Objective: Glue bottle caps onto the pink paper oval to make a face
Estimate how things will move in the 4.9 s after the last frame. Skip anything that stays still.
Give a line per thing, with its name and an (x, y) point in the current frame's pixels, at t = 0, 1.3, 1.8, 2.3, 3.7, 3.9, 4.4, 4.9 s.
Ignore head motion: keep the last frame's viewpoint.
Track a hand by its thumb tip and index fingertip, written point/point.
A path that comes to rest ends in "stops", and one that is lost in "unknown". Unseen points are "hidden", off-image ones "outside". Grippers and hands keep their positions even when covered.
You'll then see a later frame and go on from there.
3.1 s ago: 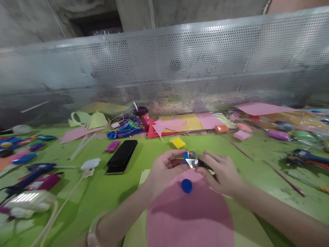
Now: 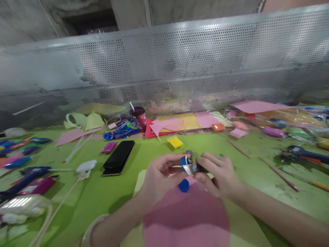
blue bottle cap: (186, 163) (189, 170) (189, 170) (189, 171) (186, 170) (184, 168) (182, 165) (185, 168)
green and black utility knife: (200, 168) (201, 175) (201, 175) (201, 178) (197, 171) stops
left hand: (191, 175)/(187, 158) (191, 183)/(191, 165) (191, 182)/(191, 165) (190, 181)/(192, 166) (195, 176)/(190, 179) (194, 174)/(186, 177) (190, 171)/(180, 174) (189, 174)/(181, 174)
right hand: (197, 174)/(197, 169) (198, 184)/(196, 176) (198, 184)/(195, 176) (198, 187)/(195, 177) (200, 179)/(192, 176) (199, 178)/(192, 175) (196, 172)/(194, 174) (196, 175)/(195, 176)

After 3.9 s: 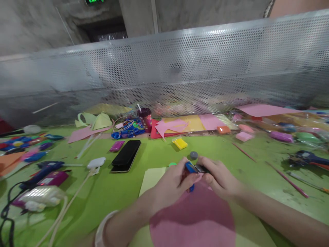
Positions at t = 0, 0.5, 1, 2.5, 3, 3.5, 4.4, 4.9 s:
blue bottle cap: (190, 168) (188, 165) (190, 168) (193, 175) (192, 172) (185, 167) (187, 169) (188, 170)
left hand: (199, 173)/(192, 177) (196, 171)/(186, 174) (195, 174)/(187, 174) (196, 180)/(188, 174) (195, 178)/(187, 173) (189, 171)/(184, 174) (190, 179)/(183, 175) (190, 177)/(183, 175)
right hand: (205, 177)/(197, 175) (202, 172)/(200, 174) (202, 175)/(201, 176) (202, 180)/(201, 181) (203, 178)/(203, 180) stops

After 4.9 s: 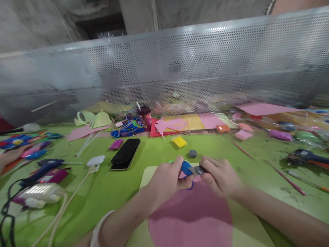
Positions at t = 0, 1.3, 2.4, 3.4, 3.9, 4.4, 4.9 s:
blue bottle cap: (187, 168) (187, 169) (185, 160) (166, 156) (165, 153) (166, 155) (167, 156)
green and black utility knife: (202, 170) (200, 169) hidden (206, 153) (209, 153) (208, 148) (209, 150)
left hand: (189, 175)/(182, 173) (188, 175)/(183, 172) (185, 164)/(182, 157) (166, 160)/(168, 150) (165, 158)/(166, 149) (167, 159)/(166, 151) (166, 159)/(164, 150)
right hand: (204, 176)/(203, 177) (198, 174)/(201, 173) (223, 130)/(220, 139) (208, 156)/(208, 152) (213, 155)/(214, 155) (212, 153)/(204, 146) (207, 152)/(201, 142)

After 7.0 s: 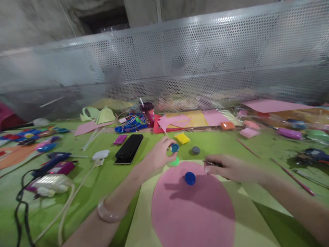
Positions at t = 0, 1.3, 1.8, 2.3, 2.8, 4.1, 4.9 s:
blue bottle cap: (174, 148) (190, 157) (191, 159) (193, 164) (199, 172) (194, 162) (198, 168)
green and black utility knife: (215, 163) (204, 160) (204, 164) (206, 167) (210, 172) (210, 168) (211, 172)
left hand: (175, 152)/(177, 146) (198, 167)/(191, 154) (201, 171)/(192, 157) (204, 176)/(195, 163) (211, 187)/(201, 168) (205, 172)/(189, 160) (205, 180)/(195, 167)
right hand: (203, 168)/(213, 175) (202, 162)/(208, 166) (207, 157)/(209, 167) (209, 159)/(210, 171) (214, 164)/(214, 176) (213, 159)/(214, 172) (214, 163)/(214, 175)

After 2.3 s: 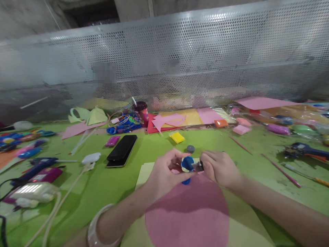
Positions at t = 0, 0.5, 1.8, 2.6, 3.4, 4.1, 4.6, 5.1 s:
blue bottle cap: (187, 164) (193, 172) (188, 162) (192, 167) (199, 178) (187, 159) (187, 161) (190, 166)
green and black utility knife: (200, 166) (204, 172) (204, 167) (205, 170) (206, 168) (208, 155) (200, 162) (201, 165)
left hand: (198, 175)/(189, 162) (205, 186)/(195, 167) (198, 171)/(182, 160) (199, 179)/(189, 166) (205, 189)/(195, 175) (192, 166)/(186, 154) (192, 168)/(187, 157) (196, 175)/(189, 160)
right hand: (203, 158)/(204, 169) (208, 163)/(208, 174) (207, 158)/(208, 170) (208, 162)/(208, 174) (211, 163)/(211, 174) (211, 148)/(213, 161) (202, 155)/(206, 167) (204, 157)/(206, 167)

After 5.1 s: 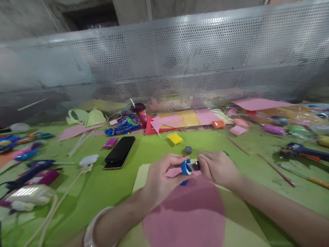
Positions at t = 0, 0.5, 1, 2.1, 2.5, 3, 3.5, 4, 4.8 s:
blue bottle cap: (186, 167) (184, 166) (187, 168) (182, 159) (185, 162) (189, 166) (188, 165) (189, 164) (189, 162)
green and black utility knife: (197, 165) (196, 166) (198, 167) (199, 159) (198, 163) (199, 165) (201, 164) (215, 163) (211, 161)
left hand: (192, 176)/(185, 161) (188, 172)/(187, 161) (191, 177)/(187, 163) (185, 166)/(184, 153) (190, 172)/(184, 156) (194, 177)/(188, 160) (194, 176)/(188, 158) (193, 174)/(190, 158) (193, 169)/(192, 157)
right hand: (199, 157)/(202, 168) (199, 157)/(203, 168) (200, 158)/(203, 169) (201, 153)/(205, 163) (200, 154)/(204, 164) (201, 155)/(205, 166) (205, 155)/(207, 165) (219, 155)/(216, 165) (197, 161)/(194, 163)

